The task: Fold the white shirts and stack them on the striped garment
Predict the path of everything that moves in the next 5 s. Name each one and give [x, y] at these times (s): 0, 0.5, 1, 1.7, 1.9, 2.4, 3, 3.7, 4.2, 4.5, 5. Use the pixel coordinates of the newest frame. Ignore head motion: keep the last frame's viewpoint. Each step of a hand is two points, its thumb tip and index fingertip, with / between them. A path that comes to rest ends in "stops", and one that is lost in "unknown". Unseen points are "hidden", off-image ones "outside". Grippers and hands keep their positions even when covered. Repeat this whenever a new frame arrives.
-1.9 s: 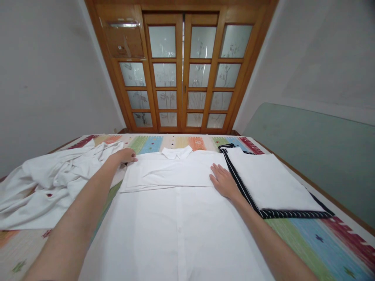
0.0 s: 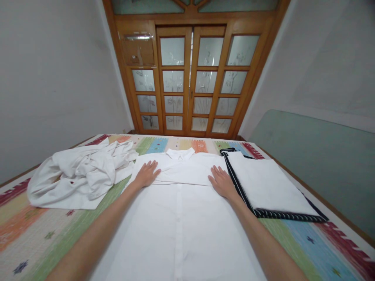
white collared button-up shirt: [179, 209] [179, 209] [179, 209] [179, 209] [181, 215] [181, 213] [180, 213] [180, 214] [180, 215] stops
left hand: [159, 170]/[157, 164] [165, 178]/[164, 170] [160, 192]/[161, 179] [157, 192]/[159, 183] [146, 189]/[149, 181] [129, 183]/[129, 183] stops
right hand: [210, 177]/[211, 169] [206, 184]/[205, 174] [210, 193]/[217, 180] [231, 185]/[228, 184] [232, 185]/[227, 183] [235, 182]/[231, 179] [232, 181]/[228, 177] [231, 182]/[229, 177] [230, 178]/[229, 175] [229, 179]/[227, 175] [233, 184]/[230, 184]

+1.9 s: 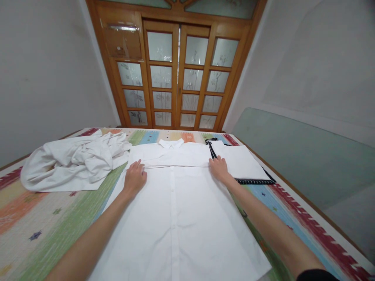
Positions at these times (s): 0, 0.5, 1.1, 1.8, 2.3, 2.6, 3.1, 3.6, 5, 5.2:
left hand: [143, 172]/[145, 166] [127, 168]/[125, 168] stops

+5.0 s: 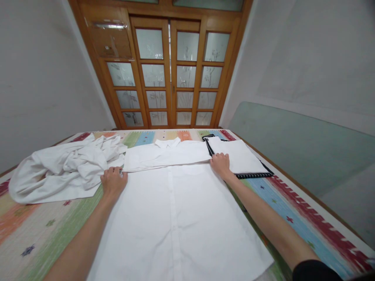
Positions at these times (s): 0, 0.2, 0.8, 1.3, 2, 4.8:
left hand: [123, 172]/[120, 170] [123, 172]/[120, 170] [156, 191]/[156, 179] [141, 230]/[144, 206] [114, 238]/[112, 222] unknown
right hand: [212, 159]/[214, 160] [212, 160]/[213, 162] [196, 192]/[191, 179] [216, 223]/[205, 203] [228, 223]/[222, 206] [232, 190]/[225, 182]

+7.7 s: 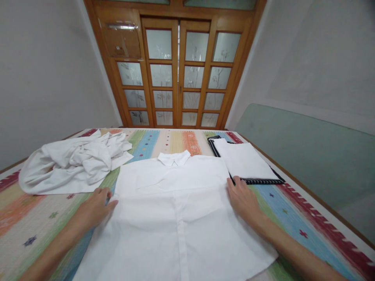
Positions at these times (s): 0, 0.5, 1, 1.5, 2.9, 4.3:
white collared button-up shirt: [179, 210] [176, 207] [176, 207] [176, 207] [174, 204] [173, 204]
left hand: [114, 199]/[111, 199] [162, 170]/[161, 165] [158, 167]/[157, 160] [157, 166]/[156, 160] [156, 164]/[157, 158] [156, 156]/[156, 151]
right hand: [233, 189]/[229, 185] [191, 172]/[191, 163] [182, 165]/[183, 158] [181, 165]/[183, 156] [181, 164]/[187, 155] [180, 158]/[183, 150]

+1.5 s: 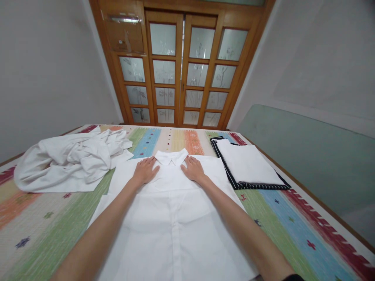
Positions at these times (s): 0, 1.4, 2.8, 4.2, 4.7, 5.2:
left hand: [158, 166]/[157, 160] [156, 164]/[157, 157] [157, 155]/[157, 150] [158, 156]/[160, 153] [160, 154]/[159, 156] [160, 156]/[158, 157]
right hand: [182, 165]/[184, 156] [182, 165]/[188, 156] [182, 158]/[185, 150] [187, 153]/[183, 150] stops

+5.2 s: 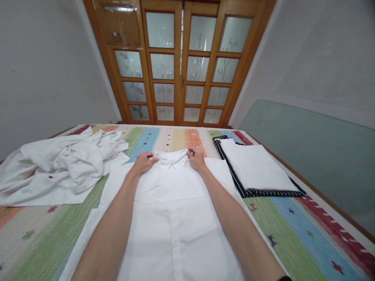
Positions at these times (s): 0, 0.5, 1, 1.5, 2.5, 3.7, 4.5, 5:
left hand: [158, 159]/[156, 160] [156, 157]/[155, 161] [154, 160]/[156, 159] [154, 160]/[157, 159] [153, 158]/[155, 158] [156, 159]/[154, 155] [149, 156]/[152, 154] [149, 157]/[151, 156]

